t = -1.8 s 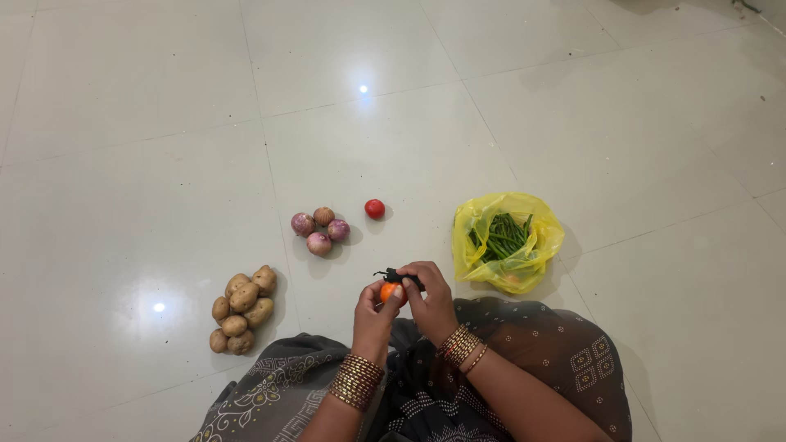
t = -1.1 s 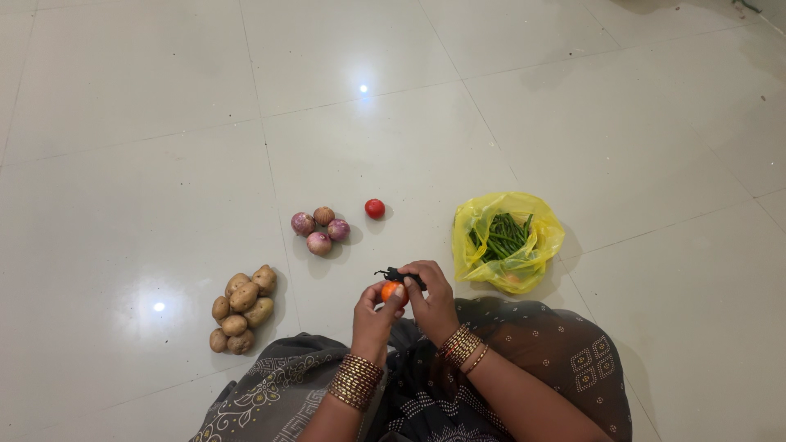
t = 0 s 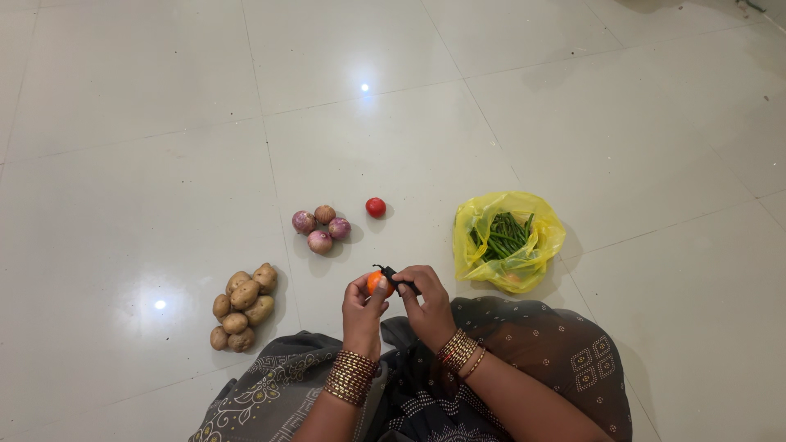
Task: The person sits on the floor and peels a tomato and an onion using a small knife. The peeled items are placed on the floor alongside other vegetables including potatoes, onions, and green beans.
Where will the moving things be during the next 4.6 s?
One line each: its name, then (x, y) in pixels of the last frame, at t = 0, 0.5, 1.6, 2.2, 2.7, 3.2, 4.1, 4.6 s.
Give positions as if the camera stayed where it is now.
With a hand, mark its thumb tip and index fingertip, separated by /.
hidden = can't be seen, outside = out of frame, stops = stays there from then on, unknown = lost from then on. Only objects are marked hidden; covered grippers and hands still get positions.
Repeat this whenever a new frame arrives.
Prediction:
left hand: (382, 282)/(376, 277) (384, 282)/(377, 275) (397, 287)/(390, 275) (392, 285)/(387, 275) (379, 281)/(373, 275) (385, 282)/(377, 274) (378, 282)/(373, 271) (377, 282)/(369, 276)

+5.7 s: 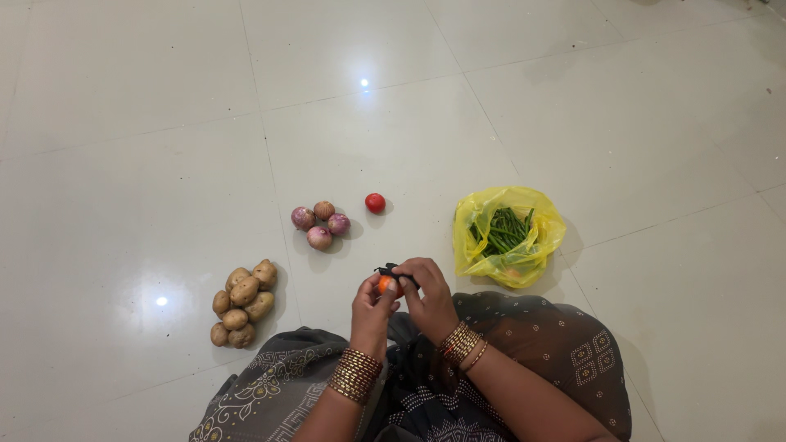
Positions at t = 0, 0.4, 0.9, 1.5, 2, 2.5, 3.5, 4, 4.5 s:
left hand: (392, 284)/(387, 272) (372, 275)/(370, 270) (385, 280)/(384, 275) (396, 284)/(391, 277) (388, 279)/(384, 274) (380, 275)/(376, 270) (395, 277)/(390, 268) (394, 278)/(390, 269) (384, 276)/(380, 265)

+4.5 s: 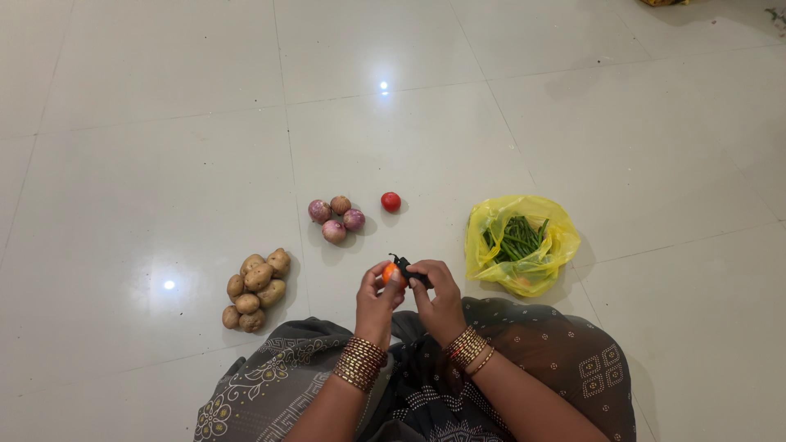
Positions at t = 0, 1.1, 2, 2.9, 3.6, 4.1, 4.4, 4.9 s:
left hand: (396, 273)/(393, 263) (390, 272)/(385, 268) (396, 273)/(392, 266) (408, 278)/(404, 271) (408, 276)/(401, 269) (395, 270)/(392, 268) (410, 278)/(405, 273) (394, 269)/(391, 266)

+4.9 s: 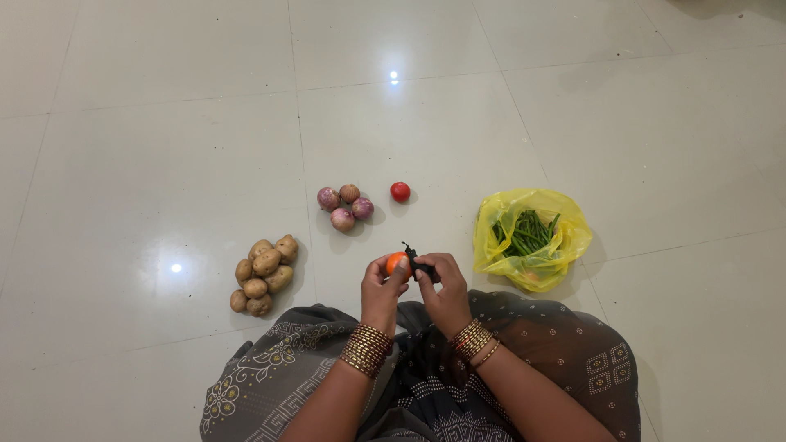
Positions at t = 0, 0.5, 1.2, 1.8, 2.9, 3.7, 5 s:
left hand: (401, 261)/(397, 258) (404, 263)/(396, 258) (407, 266)/(397, 260) (410, 267)/(405, 262) (404, 263)/(400, 256) (414, 270)/(410, 259) (407, 266)/(403, 259)

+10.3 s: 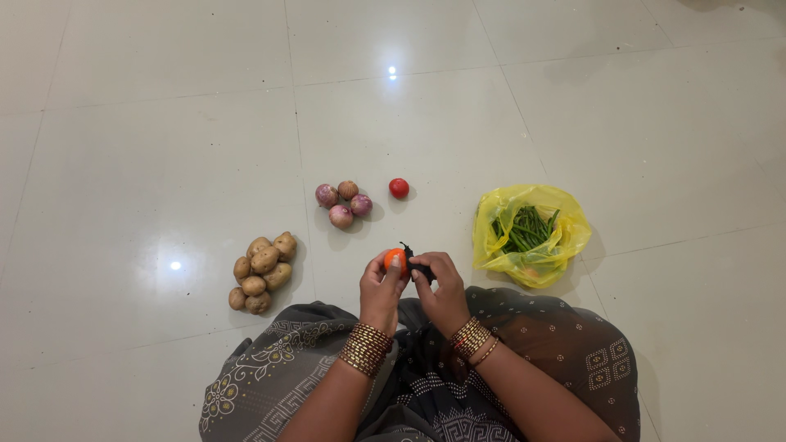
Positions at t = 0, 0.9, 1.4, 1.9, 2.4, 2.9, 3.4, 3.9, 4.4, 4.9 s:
orange-red tomato: (395, 262) (404, 264) (396, 261) (405, 263) (408, 268) (395, 262) (401, 263) (410, 268) (405, 270) (397, 264)
left hand: (395, 258)/(395, 249) (408, 267)/(403, 250) (394, 258)/(396, 251) (405, 264)/(400, 252) (409, 266)/(404, 255) (397, 261)/(397, 253) (402, 264)/(394, 251) (411, 268)/(407, 257) (408, 266)/(401, 257) (399, 264)/(393, 252)

